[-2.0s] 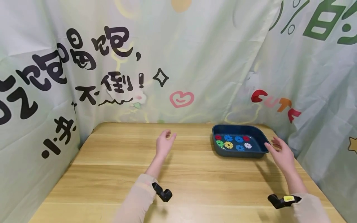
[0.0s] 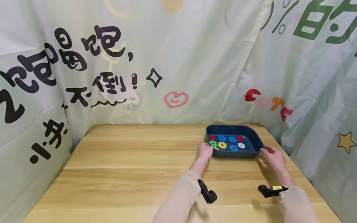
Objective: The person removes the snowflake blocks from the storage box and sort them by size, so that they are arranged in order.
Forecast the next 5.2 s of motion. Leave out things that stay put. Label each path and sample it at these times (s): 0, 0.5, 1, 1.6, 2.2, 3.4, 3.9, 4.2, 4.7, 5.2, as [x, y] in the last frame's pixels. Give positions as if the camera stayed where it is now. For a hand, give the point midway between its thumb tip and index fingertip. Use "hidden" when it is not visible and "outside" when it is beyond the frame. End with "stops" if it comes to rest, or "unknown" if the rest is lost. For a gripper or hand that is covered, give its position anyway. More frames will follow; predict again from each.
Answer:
dark blue storage box: [234, 141] [229, 143] [219, 145] [202, 146] [185, 148] [168, 162] [169, 167] stops
left hand: [215, 147] [209, 151] [198, 152] [180, 152] [161, 153] [139, 169] [139, 175] [140, 173] [144, 169] [143, 171]
right hand: [267, 148] [261, 149] [251, 150] [233, 151] [216, 154] [202, 170] [204, 176] [206, 174] [208, 153] [196, 145]

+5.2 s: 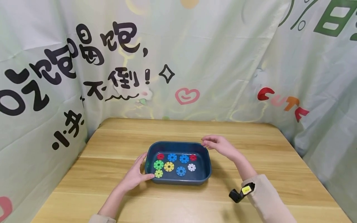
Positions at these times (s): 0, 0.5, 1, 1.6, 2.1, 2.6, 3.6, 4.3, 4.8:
blue snowflake block: [184, 159] [184, 159] [184, 159] [184, 159] [183, 159] [183, 161] [181, 160] [189, 147] [211, 144]
right hand: [206, 141] [193, 148] [188, 151] [186, 155] [186, 158] [185, 161] [185, 158] [194, 146] [216, 144]

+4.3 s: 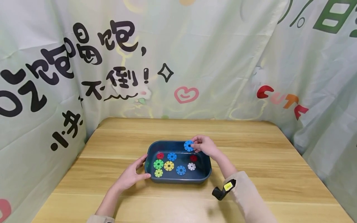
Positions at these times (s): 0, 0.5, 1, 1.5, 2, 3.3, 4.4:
blue snowflake block: [189, 146] [211, 143] [221, 155] [218, 163] [216, 165] stops
right hand: [194, 145] [216, 143] [225, 154] [222, 161] [220, 164] [223, 149] [204, 146]

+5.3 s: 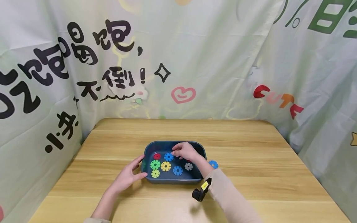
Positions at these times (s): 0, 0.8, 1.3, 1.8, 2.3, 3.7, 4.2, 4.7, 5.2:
blue snowflake block: [168, 157] [168, 158] [170, 161] [171, 160] [175, 152] [227, 152] [226, 163] [226, 165] [224, 164]
right hand: [175, 152] [170, 158] [171, 162] [173, 158] [177, 150] [232, 151] [231, 162] [230, 164] [229, 163]

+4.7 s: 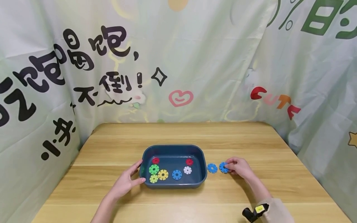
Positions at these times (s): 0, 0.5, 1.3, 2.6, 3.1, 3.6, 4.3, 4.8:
right hand: [229, 166] [227, 166] [228, 167] [220, 148] [197, 147] [174, 154] [164, 169] [164, 174]

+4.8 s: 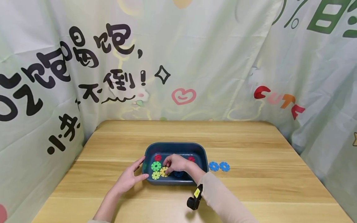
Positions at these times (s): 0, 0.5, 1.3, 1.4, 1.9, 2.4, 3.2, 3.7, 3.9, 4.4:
yellow snowflake block: [165, 172] [165, 172] [166, 168] [166, 166] [171, 161] [181, 151] [218, 153] [229, 158] [233, 160] [236, 164]
right hand: [166, 171] [168, 173] [169, 167] [169, 165] [175, 159] [185, 150] [223, 152] [235, 157] [238, 160] [241, 162]

